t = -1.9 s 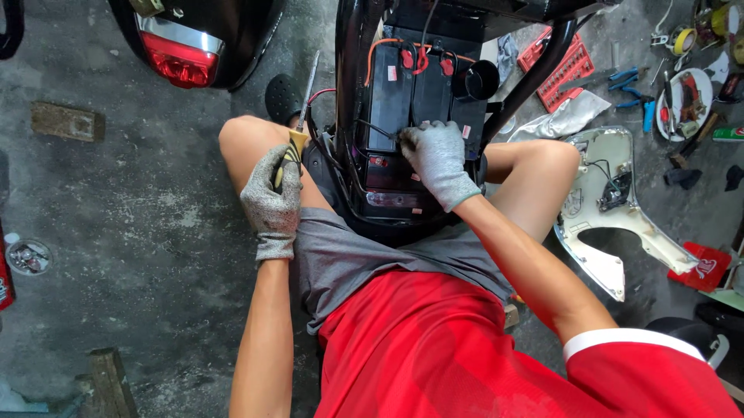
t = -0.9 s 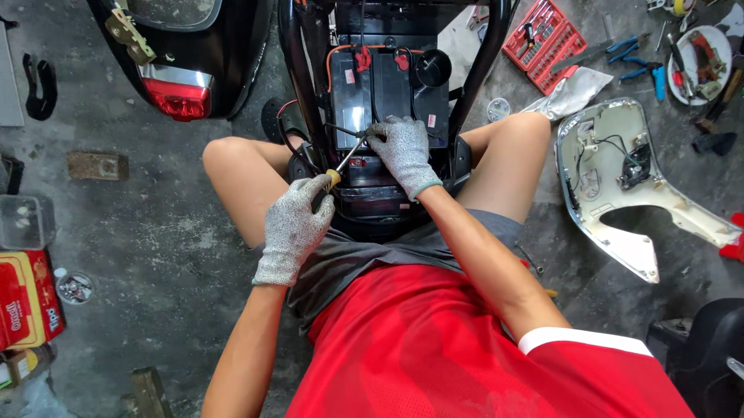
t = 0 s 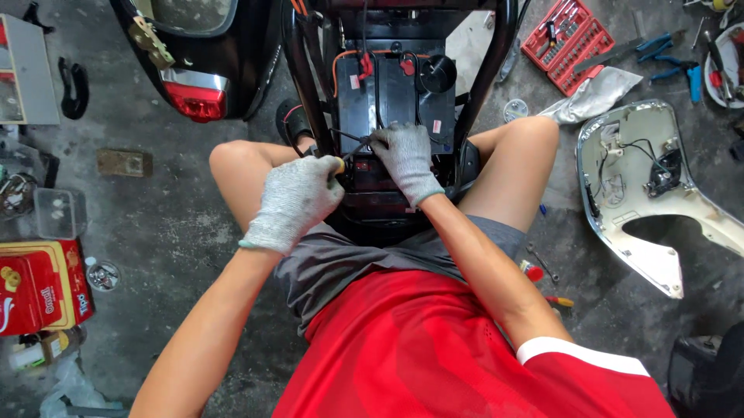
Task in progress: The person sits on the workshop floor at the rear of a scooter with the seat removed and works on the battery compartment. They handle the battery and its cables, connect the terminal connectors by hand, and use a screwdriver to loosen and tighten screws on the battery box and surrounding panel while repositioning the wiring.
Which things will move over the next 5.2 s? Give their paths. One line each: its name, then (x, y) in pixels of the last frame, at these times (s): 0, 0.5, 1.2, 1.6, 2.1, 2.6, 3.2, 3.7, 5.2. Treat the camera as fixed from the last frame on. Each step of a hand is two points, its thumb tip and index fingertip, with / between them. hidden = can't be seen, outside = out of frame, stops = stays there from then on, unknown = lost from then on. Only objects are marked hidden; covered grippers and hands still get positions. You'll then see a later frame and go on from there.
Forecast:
yellow and black screwdriver: (339, 164) (353, 163) (362, 164) (368, 163) (374, 160) (373, 157) (293, 202) (284, 204) (348, 173)
left hand: (335, 180)/(338, 163) (348, 180)/(348, 159) (360, 179)/(360, 164) (364, 180)/(363, 164) (371, 184)/(369, 169) (369, 187)/(361, 173) (290, 224)/(284, 209) (282, 223)/(275, 209) (348, 182)/(345, 178)
right hand: (371, 145)/(373, 139) (421, 168)/(422, 158) (451, 191)/(451, 181) (452, 190)/(452, 181) (451, 190)/(451, 179) (448, 196)/(448, 190) (378, 184)/(379, 176) (371, 172)/(375, 167) (372, 173)/(378, 167)

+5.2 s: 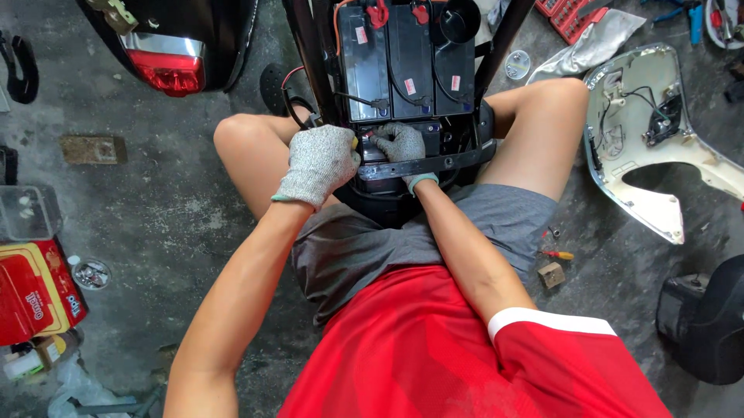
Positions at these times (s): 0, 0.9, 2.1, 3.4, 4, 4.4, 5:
yellow and black screwdriver: (353, 143) (366, 143) (365, 150) (281, 190) (205, 175) (187, 162) (179, 136)
left hand: (355, 153)/(350, 149) (362, 156)/(355, 156) (368, 161)/(359, 160) (267, 202)/(289, 201) (202, 205)/(236, 190) (181, 193)/(225, 178) (177, 173)/(219, 148)
right hand: (373, 140)/(378, 133) (373, 142)/(377, 130) (376, 140)/(380, 131) (383, 181)/(381, 161) (380, 203)/(380, 186) (381, 209)/(377, 191) (388, 220)/(384, 200)

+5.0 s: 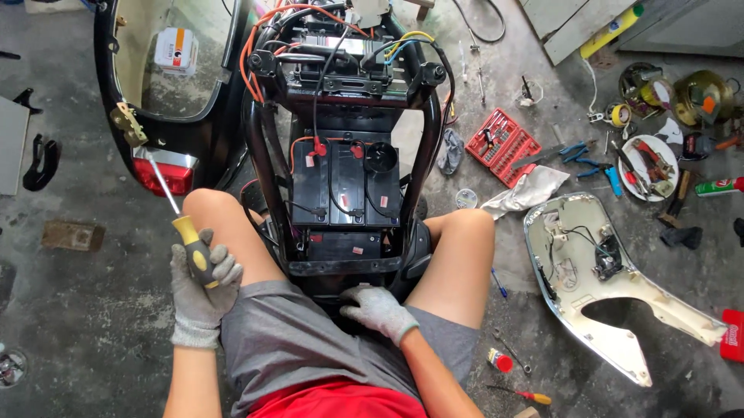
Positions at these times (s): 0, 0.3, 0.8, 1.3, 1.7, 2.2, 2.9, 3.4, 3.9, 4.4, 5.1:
yellow and black screwdriver: (183, 223) (180, 226) (192, 218) (190, 209) (180, 218) (193, 216) (146, 250) (119, 289) (114, 302) stops
short black cable with red terminal cap: hidden hidden hidden hidden hidden hidden (333, 225) (323, 348) (359, 319) (334, 336) (331, 300)
left hand: (173, 250)/(209, 234) (172, 252)/(208, 237) (185, 247)/(219, 236) (177, 236)/(214, 234) (165, 249)/(200, 246) (174, 243)/(211, 243) (134, 276)/(174, 265) (111, 315)/(144, 301) (103, 328)/(137, 313) stops
right hand: (344, 312)/(344, 295) (369, 301)/(363, 301) (376, 276)/(373, 256) (388, 252)/(406, 223) (406, 253)/(407, 225) (365, 163)/(366, 153) (329, 216)/(327, 210) (320, 345)/(321, 341) (290, 344)/(287, 345) (287, 404)/(280, 406) (307, 318)/(303, 319)

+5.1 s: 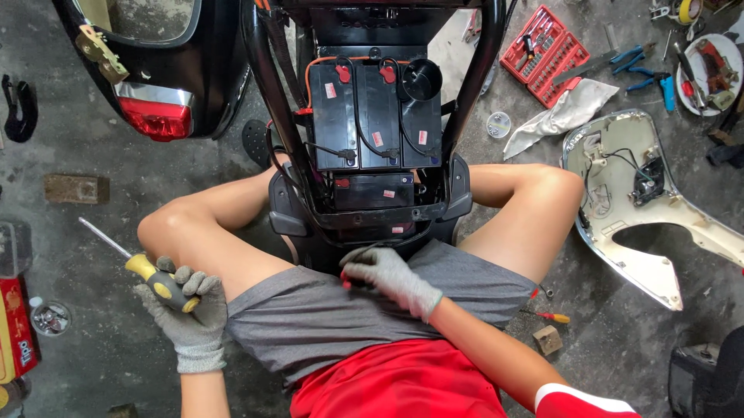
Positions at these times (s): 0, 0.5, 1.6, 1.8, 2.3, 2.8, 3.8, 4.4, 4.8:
yellow and black screwdriver: (138, 265) (140, 265) (362, 261) (354, 253) (345, 235) (320, 227) (335, 284) hidden hidden
short black cable with red terminal cap: (370, 248) (403, 242) hidden hidden hidden hidden hidden hidden hidden
left hand: (136, 290)/(168, 272) (137, 289)/(167, 273) (355, 261)/(350, 250) (349, 257)/(350, 245) (347, 233)/(337, 228) (326, 231)/(315, 230) (329, 225)/(325, 228) (331, 219)/(336, 216) (342, 218)/(341, 215)
right hand: (347, 269)/(342, 269) (365, 247)/(357, 244) (393, 235)/(407, 182) (392, 237)/(407, 182) (390, 228)/(406, 184) (391, 221)/(410, 182) (398, 221)/(409, 181) (394, 223)/(409, 183) (399, 218)/(407, 185)

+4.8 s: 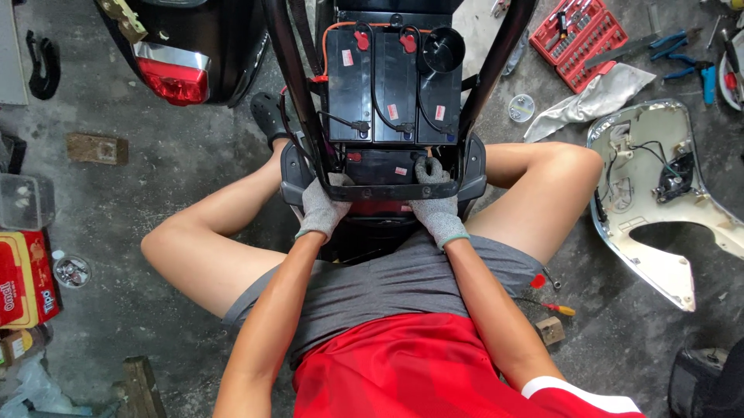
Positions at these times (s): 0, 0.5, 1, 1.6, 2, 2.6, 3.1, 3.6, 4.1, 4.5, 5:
left hand: (351, 190)/(350, 187) (352, 190)/(351, 190) (347, 190)/(350, 189) (347, 190)/(348, 188) (350, 187)/(347, 184) (351, 187)/(349, 184) (352, 188)/(347, 184) (352, 185)/(349, 184) (354, 185)/(349, 182) (348, 185)/(349, 182) (369, 221)/(368, 217)
right hand: (409, 194)/(420, 160) (416, 165)/(425, 158) (419, 163)/(427, 158) stops

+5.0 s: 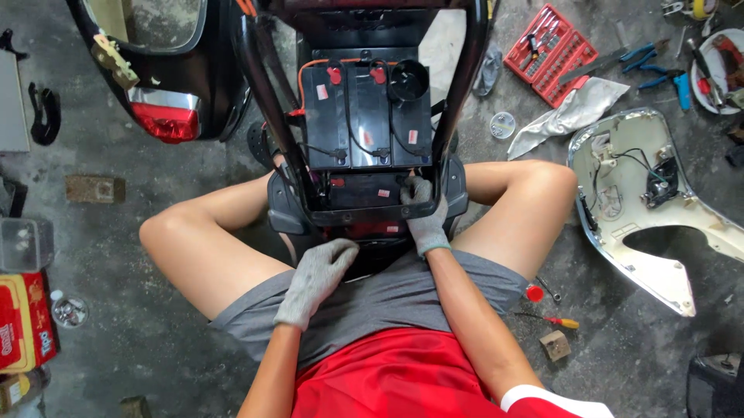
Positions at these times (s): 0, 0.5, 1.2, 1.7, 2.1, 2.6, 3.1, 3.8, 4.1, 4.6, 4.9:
round black plastic cup: (408, 81) (408, 81) (399, 79) (399, 78) (399, 77) (400, 75) (387, 88) (398, 83) stops
left hand: (353, 251)/(354, 246) (406, 93)/(407, 74) (388, 69)/(383, 72) (381, 71)/(379, 72) (380, 74)/(380, 73) (401, 79)/(383, 68) (379, 84)/(376, 77) (381, 191)/(381, 187) (360, 189)/(362, 181) (373, 183)/(375, 174) (373, 193)/(375, 183)
right hand: (403, 188)/(410, 181) (402, 192)/(408, 179) (397, 196)/(403, 179) (395, 194)/(400, 182) (390, 200)/(394, 188) (390, 199)/(395, 188) (392, 195)/(396, 185) (380, 191)/(381, 188) (376, 187)/(371, 187) (373, 188)/(361, 185) (370, 190)/(359, 191)

